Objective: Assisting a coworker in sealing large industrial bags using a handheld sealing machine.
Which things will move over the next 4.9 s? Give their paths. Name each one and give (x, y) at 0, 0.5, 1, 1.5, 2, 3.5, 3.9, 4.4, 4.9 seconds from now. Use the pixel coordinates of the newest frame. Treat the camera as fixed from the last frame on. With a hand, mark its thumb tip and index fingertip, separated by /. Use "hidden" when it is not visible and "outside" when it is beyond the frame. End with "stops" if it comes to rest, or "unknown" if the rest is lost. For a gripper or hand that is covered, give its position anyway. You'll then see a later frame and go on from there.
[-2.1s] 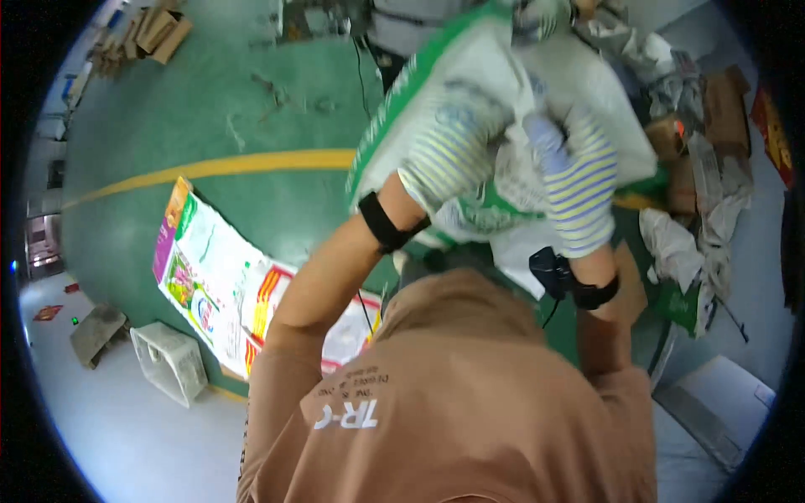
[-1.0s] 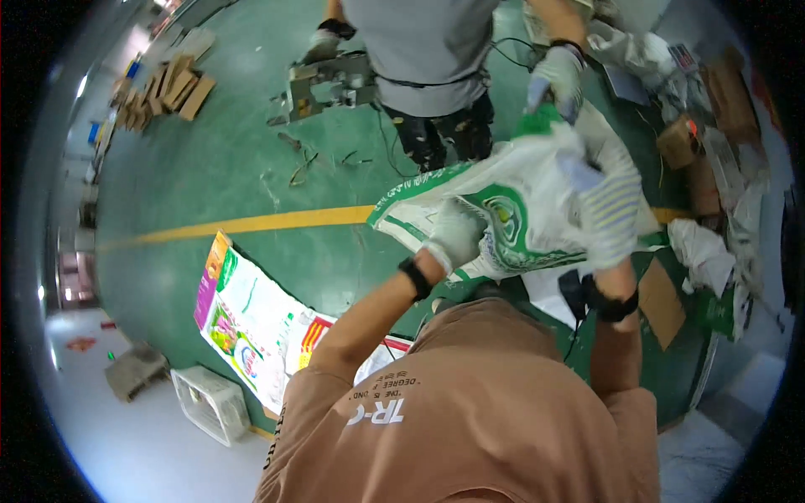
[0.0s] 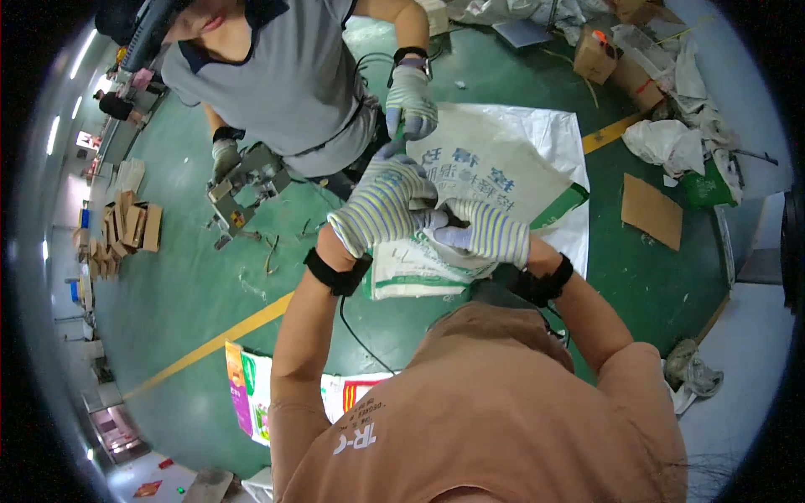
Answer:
green and white woven sack: (478, 195) (465, 200) (465, 211) (448, 212) (451, 218) (428, 212) (425, 209) (426, 206) (425, 214)
left hand: (432, 213)/(429, 205) (420, 200)/(422, 198) (443, 243)/(440, 229) (438, 264)/(440, 254) (433, 259)/(427, 250) (447, 258)/(442, 253) (443, 258)/(441, 258) (447, 258)/(444, 254) (433, 258)/(428, 252)
right hand: (445, 233)/(441, 218) (437, 251)/(434, 239) (463, 237)/(463, 222) (461, 281)/(458, 271) (453, 277)/(444, 268) (463, 245)/(462, 234) (440, 225)/(440, 220) (458, 240)/(458, 232) (454, 257)/(448, 247)

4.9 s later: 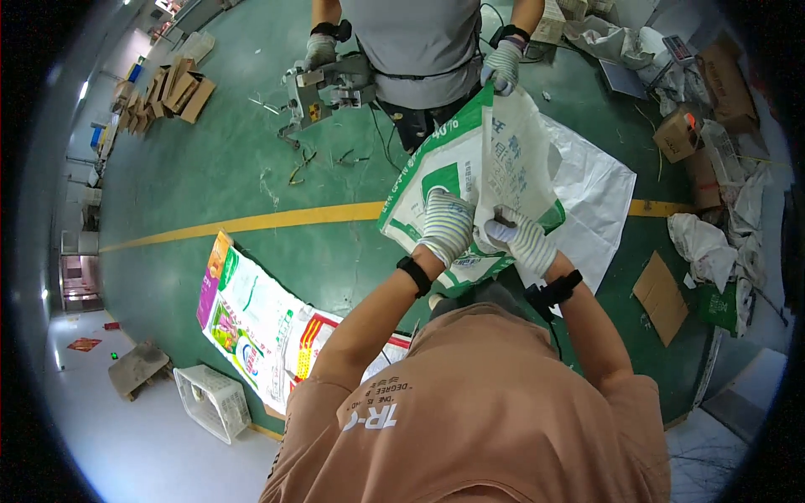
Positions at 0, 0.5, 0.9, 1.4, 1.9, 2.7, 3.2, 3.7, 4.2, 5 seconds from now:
left hand: (466, 223)/(463, 215) (465, 224)/(462, 215) (463, 230)/(461, 223) (460, 221)/(454, 220) (459, 221)/(456, 213) (447, 227)/(443, 225) (453, 227)/(446, 221) (448, 219)/(445, 216) (481, 242)/(508, 228) (474, 230)/(473, 224)
right hand: (489, 226)/(486, 217) (479, 237)/(485, 216) (473, 240)/(479, 216) (501, 264)/(500, 249) (501, 261)/(500, 255) (476, 242)/(475, 230) (468, 255)/(473, 243) (487, 257)/(491, 238) (489, 255)/(493, 244) (507, 260)/(499, 243)

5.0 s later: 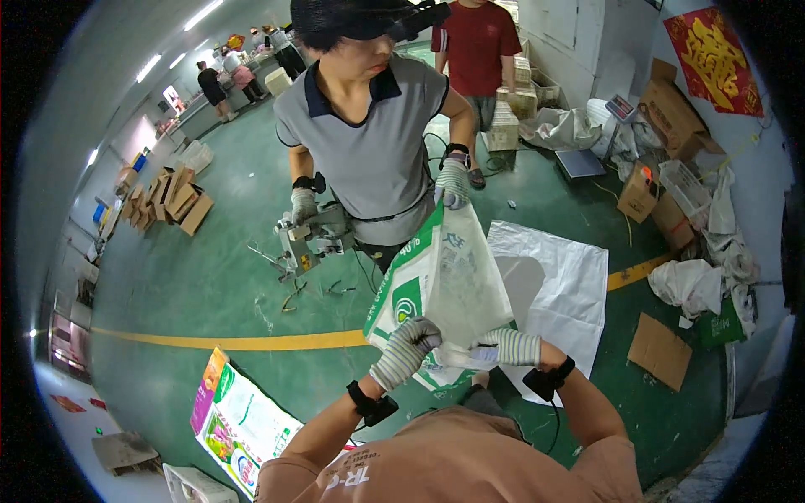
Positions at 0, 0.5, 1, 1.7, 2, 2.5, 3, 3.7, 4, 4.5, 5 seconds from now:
green and white woven sack: (440, 289) (434, 290) (427, 314) (399, 339) (402, 326) (400, 329) (394, 335) (402, 349) (396, 349) (395, 350) (370, 332)
left hand: (439, 341)/(438, 337) (450, 347)/(452, 334) (459, 365)/(450, 359) (440, 380)/(440, 373) (421, 380)/(427, 371) (426, 388)/(416, 379) (415, 397)/(421, 389) (413, 396)/(412, 393) (417, 403)/(418, 399) (414, 406)/(417, 399) (408, 394)/(404, 390)
right hand: (476, 362)/(468, 349) (480, 348)/(483, 342) (486, 370)/(490, 361) (452, 392)/(451, 386) (437, 382)/(439, 380) (428, 388)/(433, 380) (436, 388)/(430, 379) (430, 391)/(429, 384) (435, 402)/(433, 394) (436, 404)/(431, 396) (401, 396)/(400, 390)

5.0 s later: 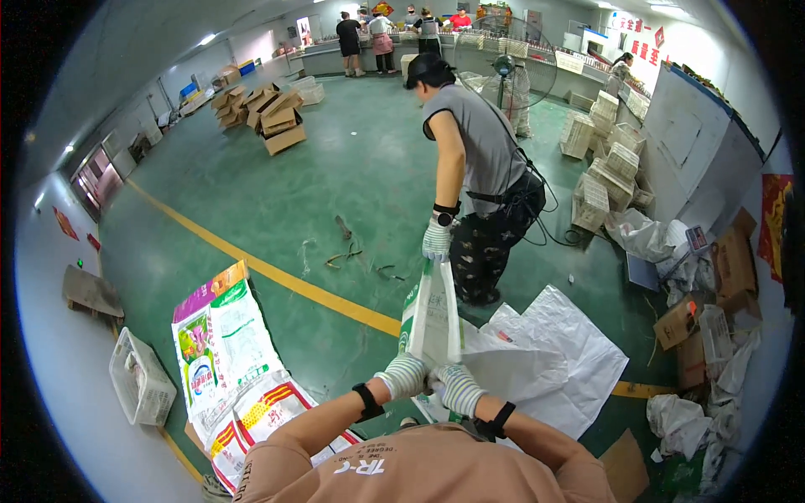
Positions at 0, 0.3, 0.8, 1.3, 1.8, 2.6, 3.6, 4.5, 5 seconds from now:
green and white woven sack: (431, 317) (411, 313) (407, 299) (398, 284) (396, 253) (395, 260) (375, 233) (368, 224) (373, 219)
left hand: (433, 385)/(429, 381) (415, 366)/(414, 361) (440, 343)/(442, 334) (417, 329)/(417, 328) (389, 299)/(392, 300) (386, 297)/(388, 296) (383, 278)/(387, 279) (359, 278)/(359, 275) (366, 250)/(372, 241)
right hand: (429, 383)/(429, 378) (455, 370)/(455, 360) (440, 340)/(452, 314) (444, 333)/(443, 324) (427, 311)/(426, 302) (432, 306)/(432, 293) (397, 289)/(396, 280) (398, 287)/(398, 276) (408, 279)/(410, 269)

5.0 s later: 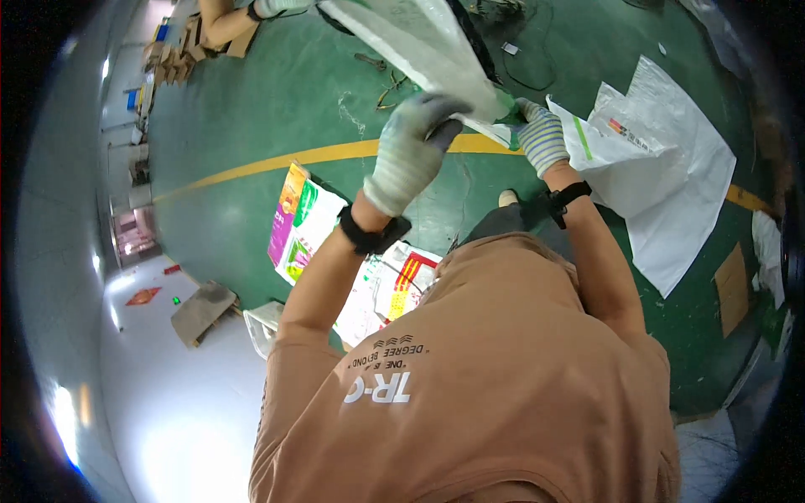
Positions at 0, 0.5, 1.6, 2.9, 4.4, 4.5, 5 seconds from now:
green and white woven sack: (421, 53) (434, 53) (434, 82) (437, 83) (424, 86) stops
left hand: (457, 127)/(460, 107) (469, 121)/(472, 111) (475, 159)/(482, 152) (495, 161)/(495, 165) (475, 121)/(473, 131) (487, 116)/(484, 134) (489, 160)/(479, 153)
right hand: (520, 119)/(515, 102) (521, 112)/(516, 91) (511, 130)/(504, 112) (511, 144)/(503, 129) (506, 154)/(498, 139) (507, 156)/(503, 142) (490, 154)/(494, 149)

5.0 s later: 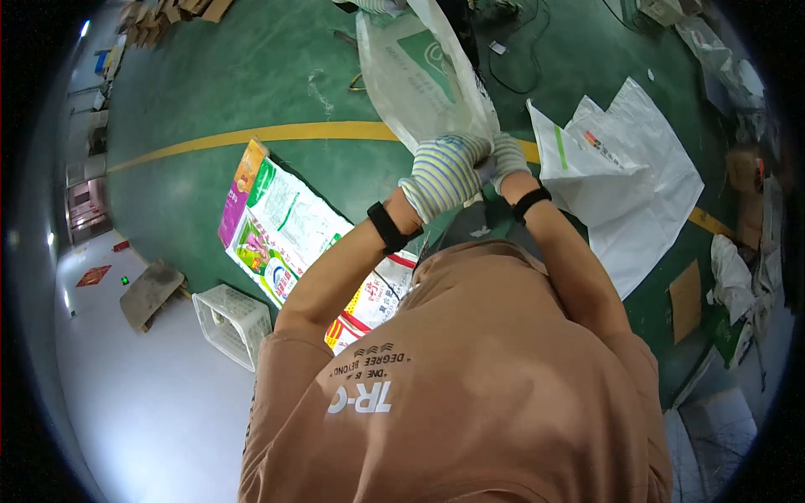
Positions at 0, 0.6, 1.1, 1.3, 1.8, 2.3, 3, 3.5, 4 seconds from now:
green and white woven sack: (425, 75) (434, 62) (429, 61) (427, 68) (432, 76) (424, 61) (434, 61) (441, 55) (465, 54)
left hand: (492, 166)/(480, 157) (504, 110)/(490, 124) (500, 105)/(498, 113) (499, 141)/(485, 132) (477, 94)/(467, 98) (475, 81)/(462, 79) (477, 56)/(455, 52) (505, 57)/(494, 58) (512, 54)/(499, 59)
right hand: (477, 155)/(480, 149) (499, 168)/(497, 165) (492, 153)/(492, 151) (481, 140)/(481, 135) (477, 158)/(480, 160) (465, 131)/(465, 130) (487, 139)/(487, 138) (465, 128)/(460, 118) (537, 68)/(530, 70)

